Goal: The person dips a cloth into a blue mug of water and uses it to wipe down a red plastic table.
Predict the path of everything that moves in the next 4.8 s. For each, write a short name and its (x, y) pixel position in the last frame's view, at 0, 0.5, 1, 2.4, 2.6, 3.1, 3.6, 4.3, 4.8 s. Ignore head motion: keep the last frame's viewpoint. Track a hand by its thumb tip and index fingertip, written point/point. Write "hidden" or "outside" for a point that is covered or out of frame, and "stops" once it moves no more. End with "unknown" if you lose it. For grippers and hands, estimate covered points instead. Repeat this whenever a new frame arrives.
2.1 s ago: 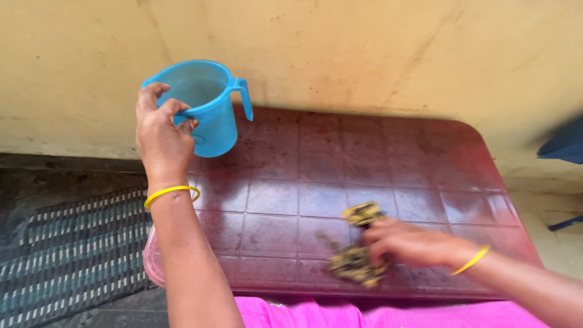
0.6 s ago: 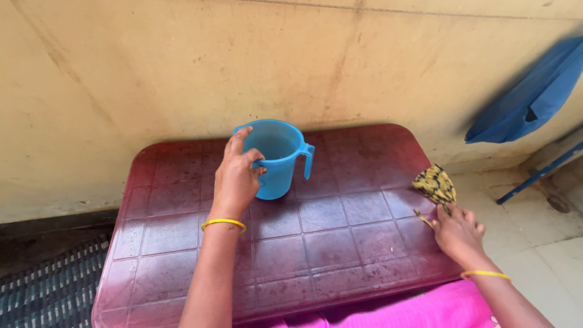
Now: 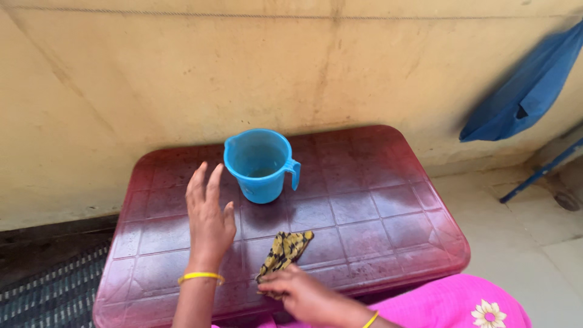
yellow and black patterned cloth: (284, 253) (272, 156) (257, 171) (298, 169) (294, 182) (292, 179) (302, 175) (297, 186) (313, 175)
left hand: (229, 206)/(219, 167) (210, 197)/(189, 167) (214, 193)/(199, 163) (295, 201)/(284, 144) (287, 186)/(273, 139) (279, 175)/(270, 147) (312, 201)/(282, 152) (310, 193)/(301, 168) (294, 190)/(301, 160)
right hand: (277, 298)/(261, 287) (295, 157)/(265, 142) (253, 170)/(247, 167) (308, 160)/(297, 145) (322, 184)/(310, 165) (304, 197)/(295, 178) (314, 174)/(303, 157) (316, 187)/(297, 164) (305, 182)/(303, 176)

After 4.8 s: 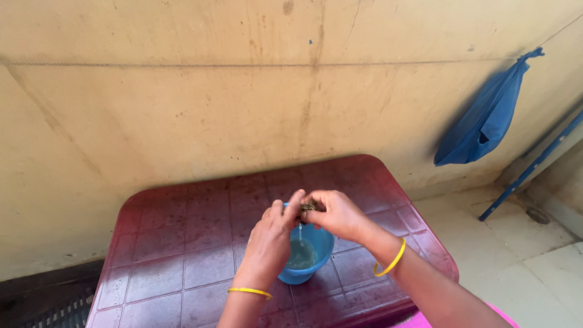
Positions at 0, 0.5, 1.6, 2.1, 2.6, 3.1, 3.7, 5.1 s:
blue plastic mug: (303, 248) (303, 248) (303, 248) (303, 248) (303, 248) (298, 245) (135, 194) (140, 190)
yellow and black patterned cloth: (309, 207) (295, 216) (300, 219) (308, 218) (323, 206) (382, 208) (373, 208) (303, 258)
left hand: (291, 223)/(296, 193) (293, 226)/(292, 214) (305, 226)/(301, 213) (302, 227)/(296, 211) (305, 225)/(294, 193) (267, 239)/(262, 247) (114, 201)/(112, 199) (285, 242)/(287, 266)
right hand: (302, 214)/(299, 208) (294, 203)/(308, 209) (297, 200)/(312, 219) (301, 195)/(318, 225) (337, 194)/(335, 221) (390, 211)/(392, 202) (383, 210)/(382, 202) (322, 253)/(326, 250)

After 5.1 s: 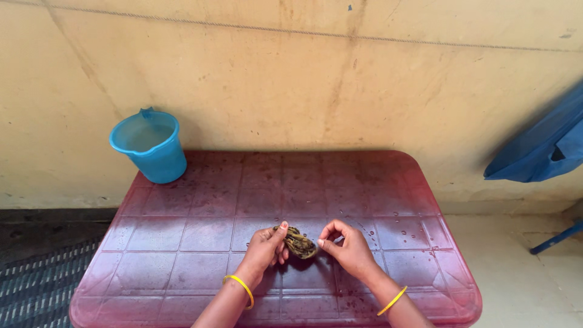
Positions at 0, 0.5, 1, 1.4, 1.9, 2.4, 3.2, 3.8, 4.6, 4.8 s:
yellow and black patterned cloth: (298, 242) (279, 231) (294, 236) (298, 232) (308, 234) (305, 235) (305, 232) (305, 216) (401, 228) (335, 195)
left hand: (283, 223)/(280, 247) (262, 215)/(262, 240) (280, 224)/(267, 255) (250, 207)/(264, 219) (300, 249)/(301, 237) (293, 232)/(292, 229) (275, 221)/(279, 217) (265, 214)/(268, 210) (211, 224)/(221, 204) (204, 216)/(208, 196)
right hand: (319, 242)/(324, 240) (321, 240)/(324, 236) (317, 240)/(313, 227) (314, 235)/(317, 232) (326, 224)/(321, 230) (319, 228)/(312, 239) (316, 232)/(302, 239) (339, 215)/(346, 208) (397, 223)/(405, 216) (319, 208)/(325, 198)

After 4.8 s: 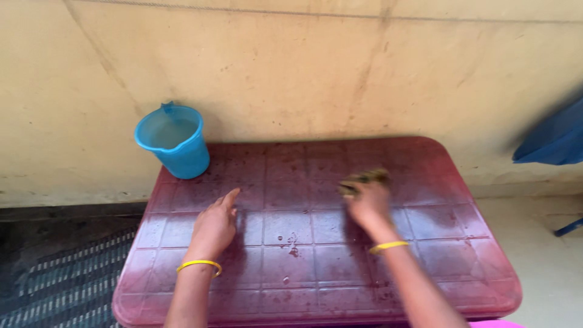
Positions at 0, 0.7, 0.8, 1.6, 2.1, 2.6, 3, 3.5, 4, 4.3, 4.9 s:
yellow and black patterned cloth: (363, 183) (379, 184) (435, 189) (262, 240) (372, 183) (433, 245) (192, 217) (352, 259) (340, 166) (241, 185) (311, 216)
left hand: (232, 210)/(234, 189) (257, 220)/(259, 202) (258, 223)/(261, 205) (219, 189)/(218, 177) (322, 215)/(324, 195) (437, 300)/(432, 275) (206, 245)/(193, 233) (372, 318)/(363, 281) (337, 191)/(333, 173) (242, 211)/(234, 192) (319, 226)/(315, 217)
right hand: (346, 197)/(350, 187) (378, 209)/(376, 206) (426, 210)/(424, 201) (275, 238)/(261, 222) (442, 189)/(442, 178) (439, 184)/(438, 175) (432, 187)/(430, 181) (431, 191)/(430, 183) (428, 194)/(428, 187) (422, 197)/(422, 189) (422, 202)/(422, 192)

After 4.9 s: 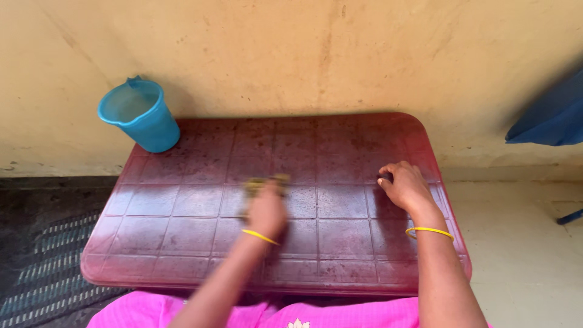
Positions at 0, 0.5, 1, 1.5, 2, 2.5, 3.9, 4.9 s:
yellow and black patterned cloth: (265, 191) (312, 160) (308, 138) (418, 174) (344, 170) (119, 230) (216, 200) (440, 232)
left hand: (274, 202)/(273, 193) (285, 154)/(276, 141) (331, 144)/(311, 132) (431, 224)/(427, 190) (339, 200)/(333, 185) (146, 228)/(126, 228) (148, 172)/(149, 168) (235, 194)/(230, 169)
right hand: (381, 182)/(384, 172) (403, 165)/(405, 159) (408, 162)/(409, 157) (451, 155)/(448, 150) (427, 157)/(424, 155) (417, 161)/(416, 159) (207, 227)/(204, 213) (433, 253)/(437, 233)

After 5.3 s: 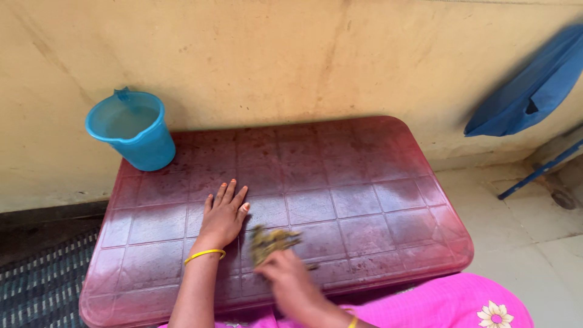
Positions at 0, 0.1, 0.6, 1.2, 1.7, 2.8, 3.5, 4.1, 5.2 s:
yellow and black patterned cloth: (271, 244) (254, 255) (413, 208) (367, 132) (183, 231) (298, 216) (354, 162) (207, 176) (386, 221)
left hand: (247, 206)/(244, 187) (245, 205)/(243, 188) (248, 209)/(244, 188) (248, 206)/(243, 186) (186, 186)/(175, 179) (229, 204)/(220, 186) (223, 197)/(218, 187) (150, 181)/(144, 171) (167, 189)/(161, 180)
right hand: (278, 268)/(265, 265) (263, 274)/(245, 268) (428, 213)/(436, 195) (332, 140)/(351, 123) (178, 265)/(162, 228) (302, 247)/(294, 229) (378, 133)/(379, 127) (211, 191)/(205, 188) (367, 221)/(368, 220)

